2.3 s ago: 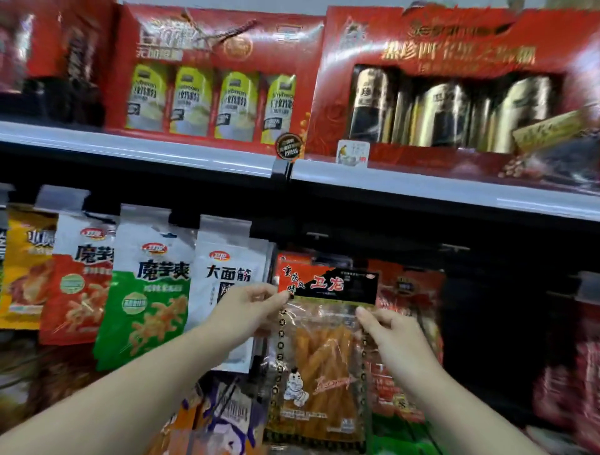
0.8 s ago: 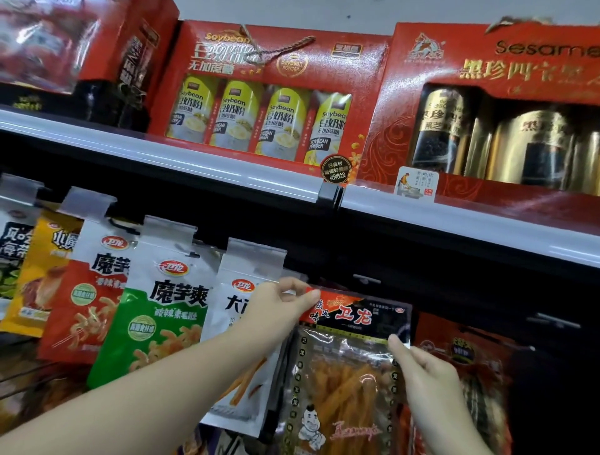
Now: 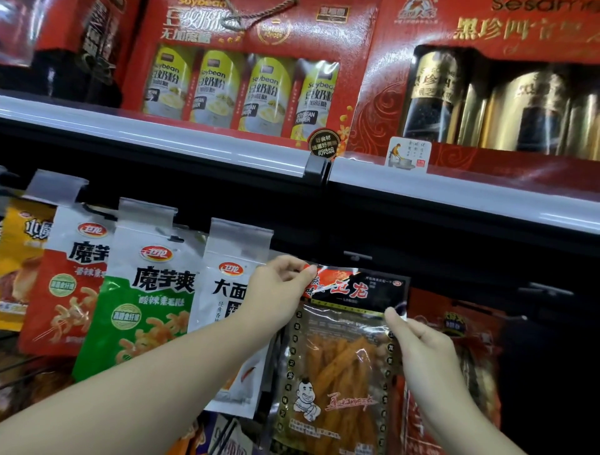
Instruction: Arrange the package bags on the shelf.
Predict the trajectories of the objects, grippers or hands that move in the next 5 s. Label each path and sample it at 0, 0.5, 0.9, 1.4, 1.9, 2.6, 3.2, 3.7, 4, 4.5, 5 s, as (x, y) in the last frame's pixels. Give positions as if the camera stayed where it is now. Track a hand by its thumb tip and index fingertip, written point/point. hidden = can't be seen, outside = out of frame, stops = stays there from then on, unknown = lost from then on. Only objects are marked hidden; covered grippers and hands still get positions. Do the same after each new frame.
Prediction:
transparent spicy-strip bag with red and black header: (341, 364) (344, 370) (344, 364) (340, 357) (339, 349) (342, 345) (338, 355) (337, 356) (333, 361) (328, 369) (327, 366)
left hand: (314, 264)/(313, 271) (320, 267)/(321, 276) (314, 268)/(329, 279) (312, 267)/(329, 277) (318, 268)/(322, 277) (363, 281)/(338, 235) (350, 291)/(339, 251) (339, 289)/(326, 261) (311, 321)/(297, 293) (306, 328)/(295, 335) (305, 330)/(290, 338)
right hand: (391, 311)/(394, 329) (395, 313)/(388, 336) (392, 302)/(379, 324) (387, 299)/(381, 344) (381, 311)/(372, 344) (390, 301)/(383, 339) (386, 312)/(377, 352) (383, 319)/(375, 341) (371, 335)/(377, 343) (364, 337)/(372, 357) (362, 340)/(370, 358)

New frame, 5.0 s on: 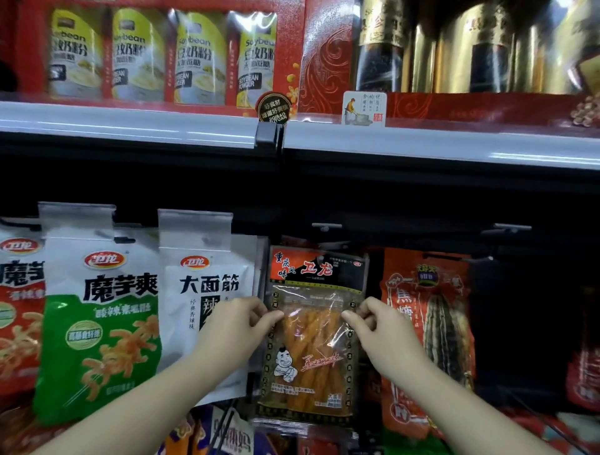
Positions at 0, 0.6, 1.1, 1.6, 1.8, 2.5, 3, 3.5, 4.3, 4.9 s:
white spicy gluten strip bag: (204, 319) (204, 319) (204, 319) (204, 319) (204, 319) (207, 331) (210, 314) (229, 310) (212, 316) (224, 312)
left hand: (285, 309)/(271, 320) (249, 411)/(241, 378) (265, 447)/(275, 335) (229, 388)/(223, 375) (167, 365)/(166, 326) (173, 313)/(183, 284) (188, 294)/(180, 296) (198, 314)/(188, 314) (139, 339)/(136, 326) (74, 270)/(61, 237)
right hand: (343, 308)/(353, 323) (363, 408)/(382, 387) (337, 396)/(344, 318) (335, 379)/(352, 371) (304, 381)/(326, 383) (235, 312)/(271, 291) (239, 288)/(244, 315) (249, 312)/(259, 310) (218, 335)/(224, 330) (128, 291)/(157, 257)

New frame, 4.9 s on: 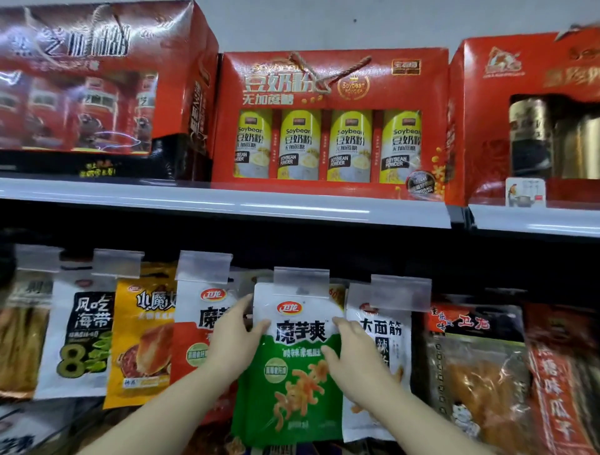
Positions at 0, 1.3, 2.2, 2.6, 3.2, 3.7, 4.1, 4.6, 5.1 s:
red and white konjac snack bag: (202, 342) (202, 342) (202, 342) (202, 342) (202, 342) (212, 346) (211, 341) (224, 338) (213, 338)
left hand: (269, 318)/(249, 289) (261, 316)/(266, 315) (261, 363)/(264, 348) (247, 367)/(243, 359) (152, 367)/(136, 375) (188, 334)/(190, 329) (193, 314)/(196, 313) (198, 322)/(197, 316) (163, 356)/(166, 353)
right hand: (321, 338)/(329, 307) (330, 324)/(348, 318) (324, 354)/(341, 342) (332, 363)/(349, 354) outside/(266, 410) (221, 400)/(224, 368) (222, 416)/(230, 371) (254, 358)/(245, 325) (235, 414)/(235, 384)

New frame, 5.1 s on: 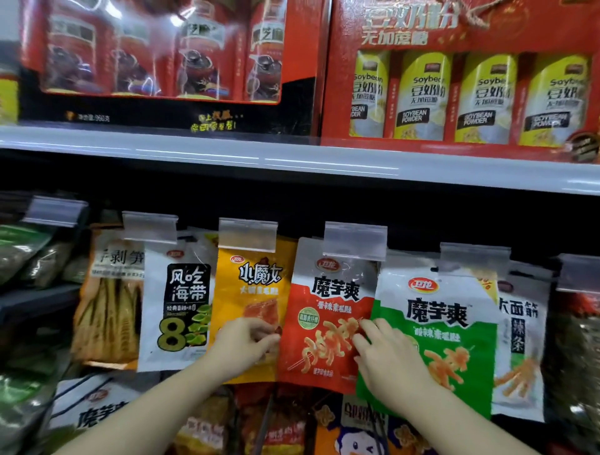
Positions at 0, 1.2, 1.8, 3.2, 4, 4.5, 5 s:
white kelp snack bag with black label: (176, 302) (176, 302) (176, 302) (185, 301) (203, 298) (197, 302) (190, 298)
left hand: (279, 333)/(276, 328) (228, 274)/(231, 283) (235, 279)/(232, 277) (158, 299)/(152, 285) (171, 290)/(171, 264) (156, 345)/(163, 299) (165, 323)/(169, 315)
right hand: (367, 393)/(362, 363) (270, 308)/(275, 281) (286, 339)/(292, 310) (221, 352)/(221, 331) (226, 331)/(230, 289) (226, 338)/(222, 311) (224, 367)/(226, 328)

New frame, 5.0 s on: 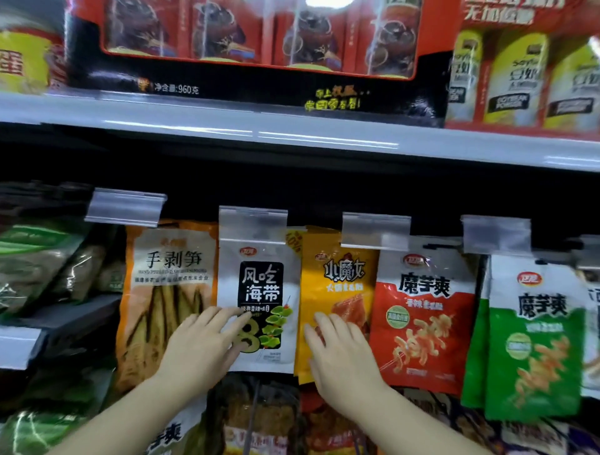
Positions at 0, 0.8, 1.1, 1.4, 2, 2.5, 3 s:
green and white konjac snack bag: (534, 338) (534, 338) (534, 338) (513, 336) (500, 335) (506, 329) (531, 338)
left hand: (252, 334)/(243, 324) (319, 319)/(306, 323) (328, 314)/(301, 332) (419, 348)/(396, 363) (504, 360)/(510, 367) (494, 353)/(475, 360) (484, 358)/(470, 359)
right hand: (316, 377)/(312, 334) (429, 384)/(409, 323) (431, 365)/(415, 330) (524, 347)/(512, 326) (569, 353)/(567, 345) (572, 355)/(581, 348) (597, 360)/(596, 350)

